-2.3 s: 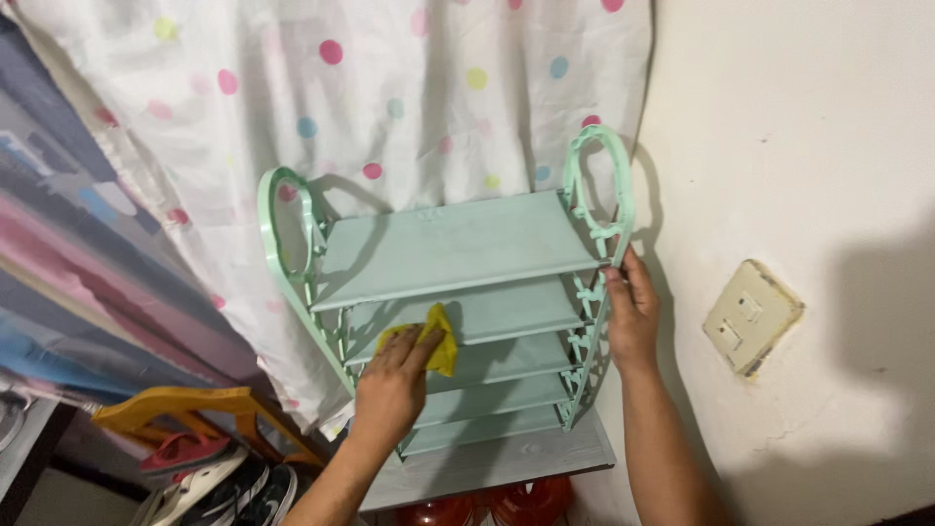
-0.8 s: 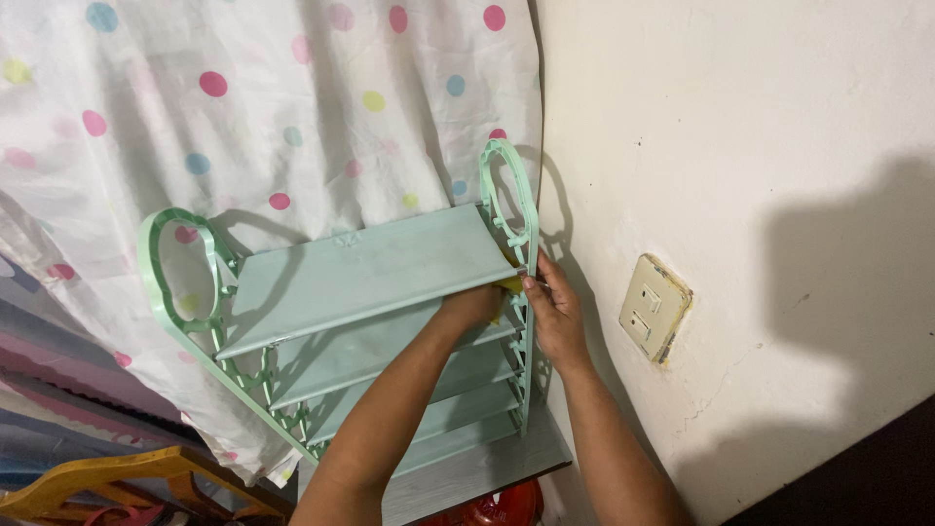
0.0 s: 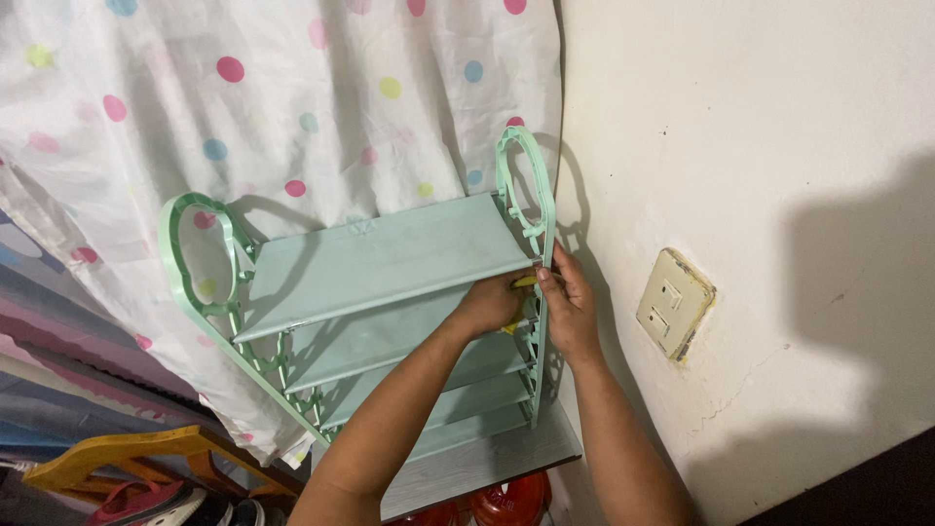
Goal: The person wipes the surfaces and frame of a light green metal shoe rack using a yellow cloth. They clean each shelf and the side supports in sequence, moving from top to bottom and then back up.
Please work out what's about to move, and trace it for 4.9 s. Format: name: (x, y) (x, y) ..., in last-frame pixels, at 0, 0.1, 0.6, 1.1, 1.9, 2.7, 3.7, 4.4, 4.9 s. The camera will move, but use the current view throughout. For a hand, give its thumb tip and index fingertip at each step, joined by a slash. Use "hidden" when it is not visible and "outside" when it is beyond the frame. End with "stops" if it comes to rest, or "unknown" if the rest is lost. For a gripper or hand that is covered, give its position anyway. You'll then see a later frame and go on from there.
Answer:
yellow cloth: (520, 288) (521, 281) (506, 276) (523, 312) (550, 192) (558, 239) (549, 247) (519, 276) (523, 255)
left hand: (525, 290)/(538, 269) (517, 285)/(526, 267) (497, 270)/(502, 254) (516, 309)/(518, 286) (529, 173)/(527, 124) (548, 192)/(537, 143) (558, 215)/(534, 143) (553, 212)/(537, 142) (539, 246)/(529, 183)
right hand: (541, 271)/(547, 237) (541, 271)/(548, 236) (540, 273)/(547, 240) (545, 272)/(547, 236) (550, 204)/(569, 169) (564, 247)/(567, 225) (552, 244)/(550, 220) (528, 259)/(520, 258) (527, 258)/(520, 257)

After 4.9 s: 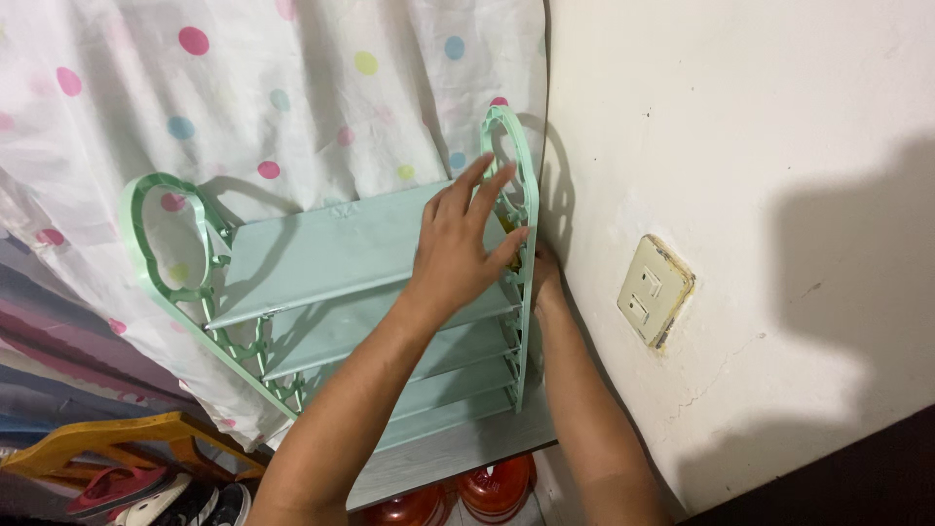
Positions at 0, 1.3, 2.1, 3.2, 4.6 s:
yellow cloth: (513, 241) (536, 307) (511, 217) (505, 293) (432, 300)
left hand: (521, 233)/(509, 167) (518, 302)/(515, 296) (519, 300)/(516, 299) (514, 327)/(509, 290) (436, 316)/(424, 302)
right hand: (517, 244)/(510, 243) (545, 308)/(538, 288) (515, 229)/(513, 232) (525, 323)/(519, 292) (527, 307)/(524, 287)

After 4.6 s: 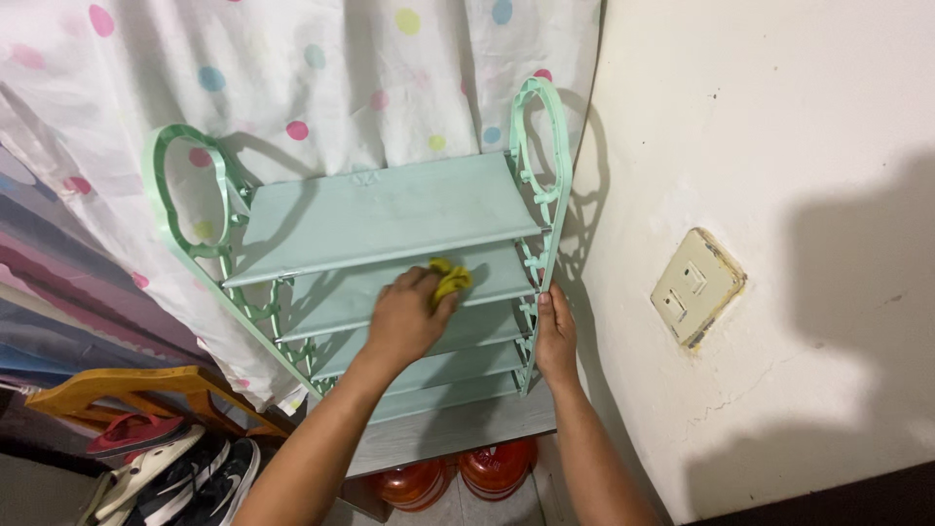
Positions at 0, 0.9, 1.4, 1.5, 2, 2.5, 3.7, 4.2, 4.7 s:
yellow cloth: (450, 279) (457, 277) (470, 254) (497, 250) hidden hidden (304, 301) (466, 282) (388, 299)
left hand: (453, 296)/(441, 281) (448, 279)/(451, 271) (455, 262)/(468, 248) (480, 261)/(493, 243) (374, 264)/(381, 253) (338, 287)/(339, 276) (350, 341)/(316, 299) (496, 328)/(486, 285) (374, 337)/(397, 304)
right hand: (546, 294)/(543, 273) (545, 296)/(534, 285) (543, 295)/(533, 284) (543, 296)/(533, 285) (544, 293)/(532, 288) (547, 294)/(534, 289) (548, 292)/(537, 289) (548, 295)/(539, 287) (549, 294)/(536, 295)

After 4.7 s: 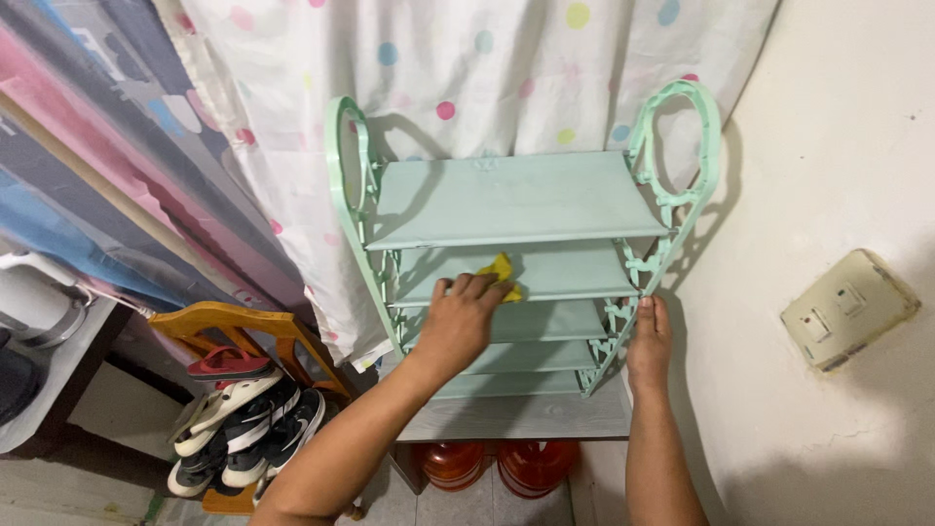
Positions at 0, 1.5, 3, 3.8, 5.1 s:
yellow cloth: (498, 276) (351, 213) (370, 178) (381, 188) (387, 260)
left hand: (480, 310)/(506, 283) (357, 238)/(338, 195) (363, 186)/(358, 159) (387, 207)/(376, 190) (390, 250)/(395, 249)
right hand: (648, 299)/(630, 299) (397, 310)/(391, 275) (403, 313)/(399, 274) stops

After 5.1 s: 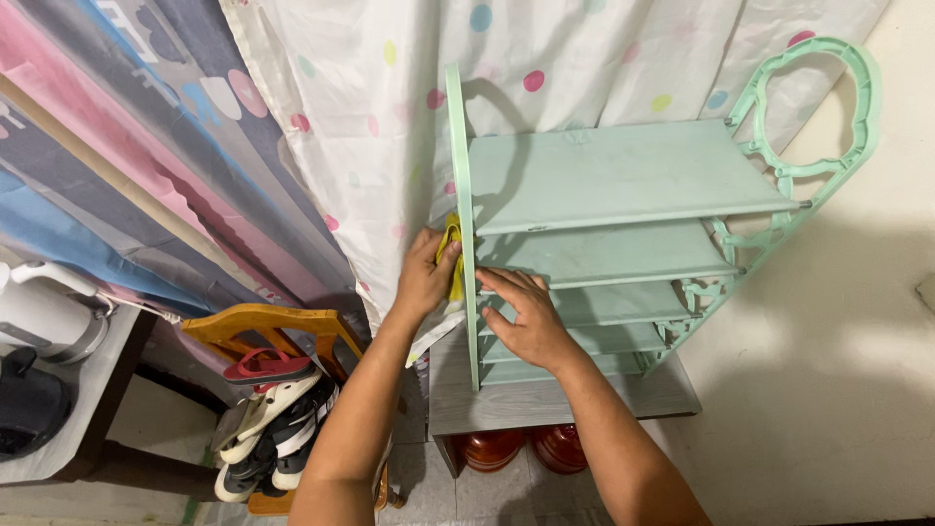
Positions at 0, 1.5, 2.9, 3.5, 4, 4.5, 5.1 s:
yellow cloth: (451, 254) (448, 218) (492, 280) (654, 240) (492, 291) (478, 345) (494, 362)
left hand: (457, 243)/(457, 241) (454, 244)/(456, 219) (480, 312)/(456, 279) (478, 299)/(460, 263) (467, 309)/(466, 284) (457, 344)/(453, 313) (475, 372)/(452, 343)
right hand: (485, 313)/(475, 270) (489, 315)/(472, 272) (499, 296)/(497, 266) (654, 254)/(656, 225) (492, 316)/(482, 291) (476, 352)/(476, 329) (500, 356)/(496, 335)

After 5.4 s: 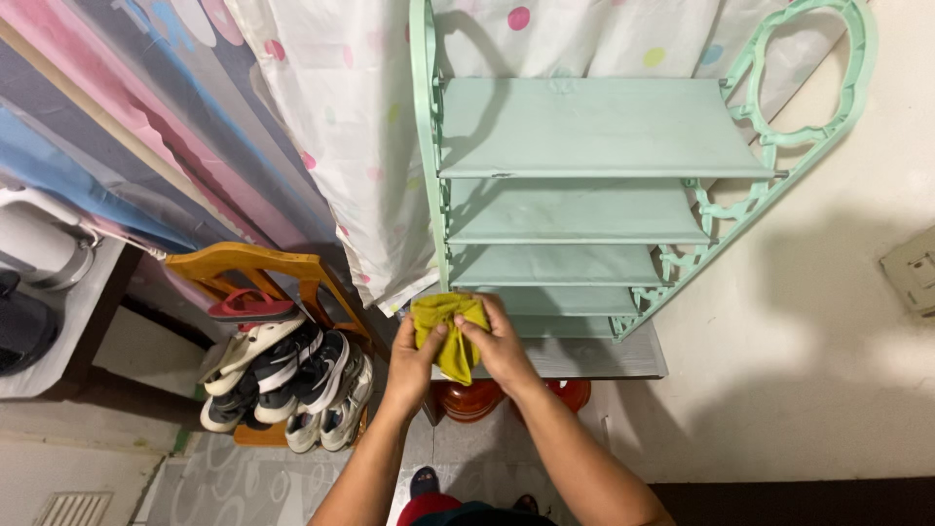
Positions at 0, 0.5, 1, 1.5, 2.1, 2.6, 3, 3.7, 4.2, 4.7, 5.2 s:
yellow cloth: (450, 330) (440, 266) (442, 264) (445, 205) (445, 232) (436, 243) (439, 210) (441, 233) (436, 224) (445, 216) (445, 272)
left hand: (444, 326)/(441, 307) (444, 284)/(446, 266) (443, 259)/(445, 253) (450, 221)/(445, 203) (443, 245)/(456, 231) (436, 254)/(448, 241) (432, 200)/(441, 192) (431, 252)/(447, 232) (426, 217)/(437, 208) (436, 230)/(442, 215) (442, 283)/(445, 271)
right hand: (462, 320)/(460, 298) (463, 281)/(465, 255) (434, 288)/(453, 259) (442, 282)/(456, 265) (441, 279)/(457, 264) (440, 285)/(448, 274) (441, 285)/(451, 273) (440, 287)/(447, 277) stops

